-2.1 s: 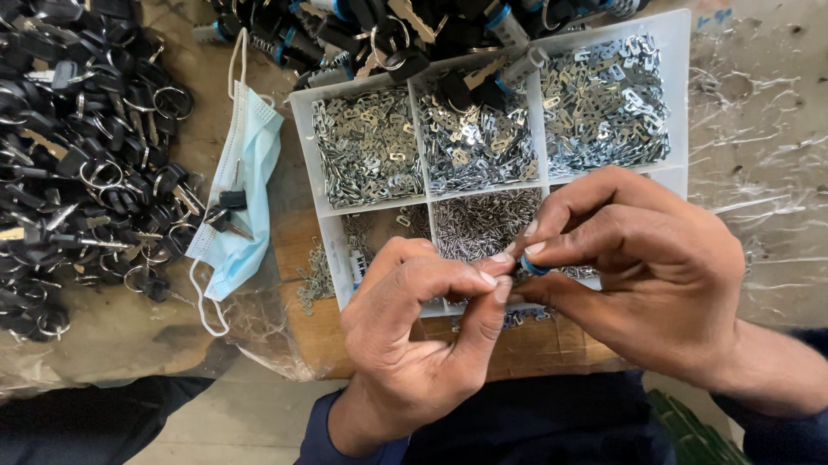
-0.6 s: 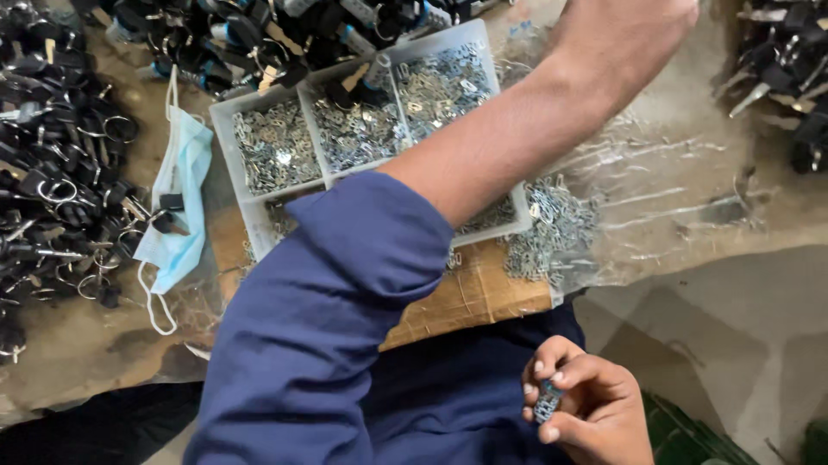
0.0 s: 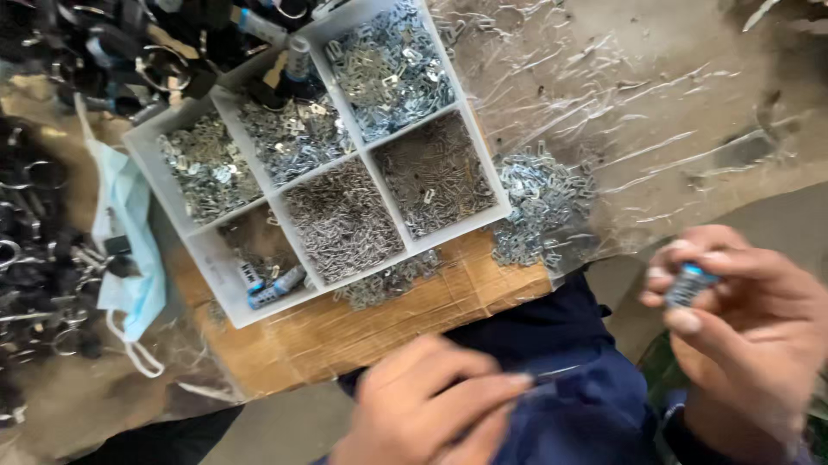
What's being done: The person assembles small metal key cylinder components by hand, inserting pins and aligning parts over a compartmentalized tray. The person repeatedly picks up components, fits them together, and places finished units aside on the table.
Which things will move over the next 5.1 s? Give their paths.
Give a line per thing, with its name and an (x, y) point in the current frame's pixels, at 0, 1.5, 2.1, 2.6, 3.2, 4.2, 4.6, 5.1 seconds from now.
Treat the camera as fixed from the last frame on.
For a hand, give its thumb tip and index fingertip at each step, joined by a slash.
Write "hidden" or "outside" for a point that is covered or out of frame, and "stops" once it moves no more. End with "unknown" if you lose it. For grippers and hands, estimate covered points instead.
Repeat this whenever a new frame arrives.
grey lock cylinder with blue cap: (687, 287) (487, 354) (411, 447) (401, 402) (463, 354) (515, 351) (469, 354) (395, 402)
pair of black-headed keys on a ring: (543, 377) (556, 245) stops
left hand: (497, 393)/(506, 377) (415, 334)/(404, 331) (384, 443)/(366, 422) (281, 363)/(245, 347) (384, 367)/(374, 367) (450, 319)/(451, 294) (429, 371)/(428, 360) (354, 404)/(336, 406)
right hand: (674, 316)/(706, 274) (492, 379)/(490, 330) (419, 447)/(405, 436) (410, 416)/(391, 379) (467, 377)/(461, 337) (514, 374)/(512, 331) (477, 379)/(468, 339) (405, 419)/(395, 384)

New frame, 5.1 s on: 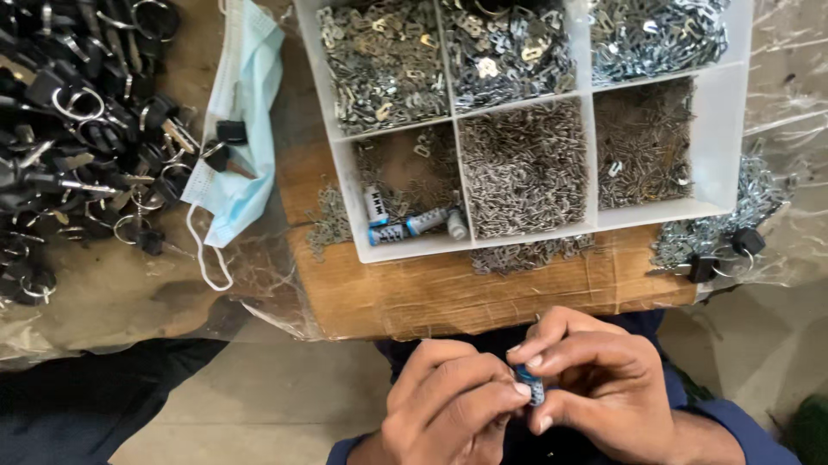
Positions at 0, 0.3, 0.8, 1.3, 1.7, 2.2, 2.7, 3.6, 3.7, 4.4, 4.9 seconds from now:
grey lock cylinder with blue cap: (530, 385) (487, 401) (517, 398) (523, 380) (530, 377) (562, 367) (578, 358) (568, 352) (566, 355) (578, 357) (569, 383)
left hand: (512, 380)/(515, 382) (473, 425)/(457, 398) (361, 294)/(340, 255) (404, 334)/(360, 286) (393, 329)/(402, 316) (409, 339)/(400, 346) (561, 384)/(591, 369) (515, 345)/(508, 347) (538, 354)/(534, 351) (557, 371)/(580, 360) (543, 377)/(525, 358)
right hand: (538, 404)/(537, 366) (490, 427)/(475, 395) (524, 423)/(513, 377) (531, 400)/(519, 358) (538, 399)/(529, 362) (566, 392)/(562, 344) (581, 388)/(577, 345) (569, 379)/(572, 328) (567, 378)/(568, 331) (578, 383)/(578, 335) (579, 407)/(571, 362)

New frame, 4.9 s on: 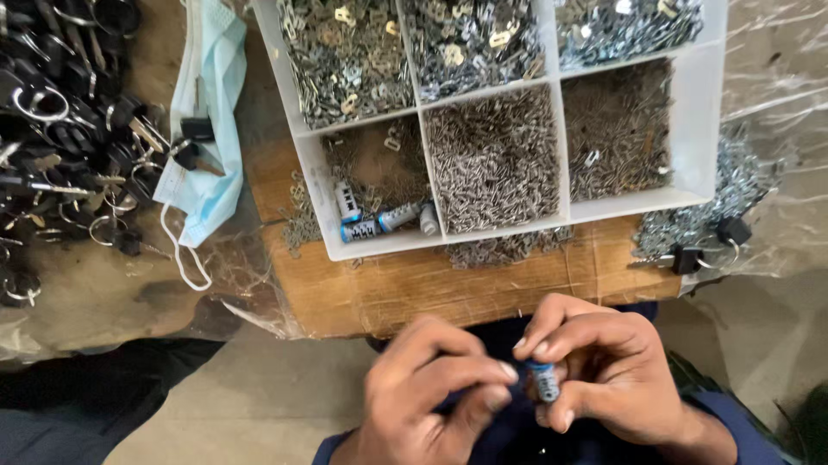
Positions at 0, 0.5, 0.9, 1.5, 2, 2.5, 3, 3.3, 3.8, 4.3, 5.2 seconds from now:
grey lock cylinder with blue cap: (543, 380) (650, 338) (659, 338) (606, 342) (596, 341) (564, 349) (527, 368) (528, 376) (539, 355) (559, 367) (536, 350)
pair of black-headed keys on a ring: (710, 248) (710, 248) (710, 248) (710, 248) (710, 248) (710, 248) (710, 248) (710, 248) (710, 248) (710, 248) (464, 382)
left hand: (512, 375)/(492, 356) (474, 335)/(474, 323) (573, 316)/(575, 273) (528, 320)/(534, 303) (522, 323)/(536, 302) (551, 376)/(558, 363) (513, 388)/(523, 386) (498, 354)/(487, 337) (475, 346)/(465, 341) (532, 390)/(567, 373) (481, 398)/(465, 368)
right hand: (553, 404)/(546, 358) (668, 374)/(664, 311) (665, 375)/(669, 312) (603, 371)/(612, 320) (594, 371)/(603, 317) (562, 373)/(564, 328) (529, 394)/(526, 350) (538, 399)/(530, 353) (542, 381)/(538, 335) (555, 390)/(553, 348) (553, 351)/(541, 325)

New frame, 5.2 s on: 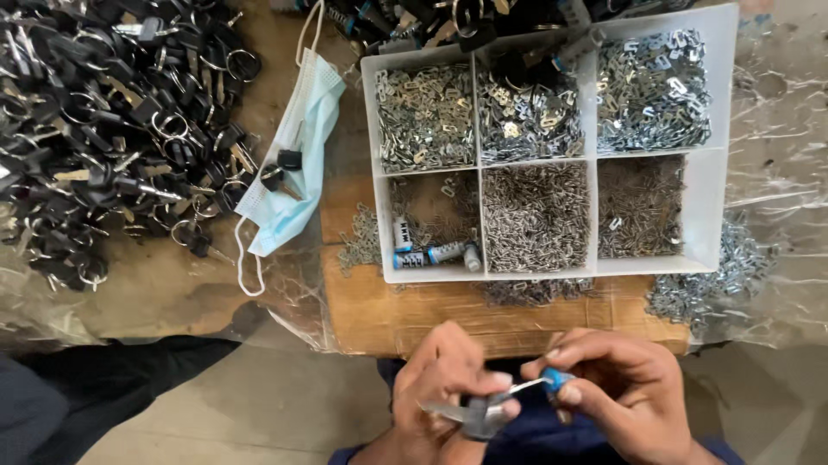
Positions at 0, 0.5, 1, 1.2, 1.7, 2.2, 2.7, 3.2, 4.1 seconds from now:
grey lock cylinder with blue cap: (556, 385) (573, 412) hidden hidden hidden hidden hidden hidden hidden
grey lock cylinder with blue cap: (445, 253) (445, 253) (469, 249) (479, 247) (505, 243) (549, 197) (552, 215) (552, 221) (555, 223)
pair of black-headed keys on a ring: (484, 411) (506, 429) hidden hidden hidden hidden hidden hidden hidden
left hand: (515, 414)/(504, 386) (521, 433)/(522, 421) (485, 301)/(483, 247) (458, 286)/(468, 249) (520, 290)/(562, 258) (560, 220)/(580, 186) (597, 201)/(581, 191) (596, 196)/(581, 187) (585, 209)/(574, 193)
right hand: (572, 388)/(562, 363) (593, 409)/(594, 403) (697, 412)/(683, 350) (705, 354)/(704, 301) (575, 264)/(544, 214) (618, 199)/(601, 160) (599, 222)/(611, 172) (595, 218)/(614, 194) (586, 220)/(614, 190)

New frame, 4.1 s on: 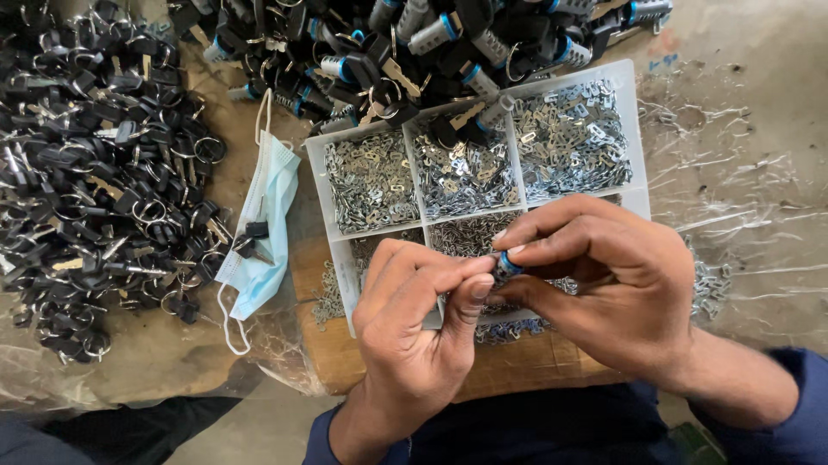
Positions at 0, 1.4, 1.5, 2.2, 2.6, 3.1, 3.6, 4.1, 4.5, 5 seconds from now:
grey lock cylinder with blue cap: (506, 266) (499, 270) (508, 249) (500, 266) (497, 272) (497, 273) (497, 279) (508, 238) (499, 262) (479, 297)
left hand: (491, 277)/(481, 263) (493, 276)/(479, 264) (483, 267)/(474, 250) (481, 273)/(471, 266) (481, 279)/(468, 271) (482, 282)/(469, 275) (480, 284)/(468, 278) (485, 267)/(472, 256) (475, 283)/(463, 266) (473, 319)/(456, 311)
right hand: (503, 280)/(521, 254) (512, 286)/(513, 262) (521, 270)/(522, 240) (508, 285)/(508, 257) (504, 290)/(501, 263) (501, 295)/(498, 264) (501, 298)/(507, 280) (519, 259)/(517, 221) (510, 276)/(513, 248) (504, 312)/(491, 300)

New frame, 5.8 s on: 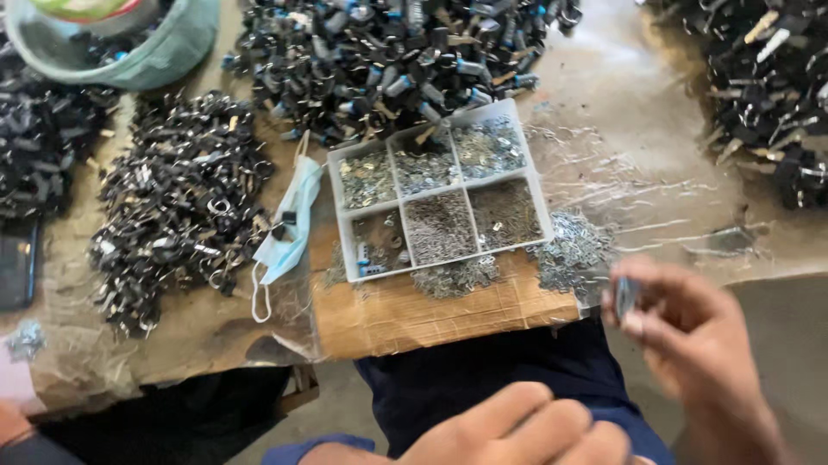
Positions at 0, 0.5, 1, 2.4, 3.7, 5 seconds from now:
grey lock cylinder with blue cap: (625, 298) (531, 344) hidden hidden (608, 270) (501, 341)
pair of black-headed keys on a ring: hidden hidden hidden outside (574, 276) (574, 276)
right hand: (629, 325)/(623, 280) (534, 356)/(530, 336) (471, 360)/(454, 353) (575, 395)/(563, 379) (613, 278)/(617, 268) (501, 356)/(503, 326)

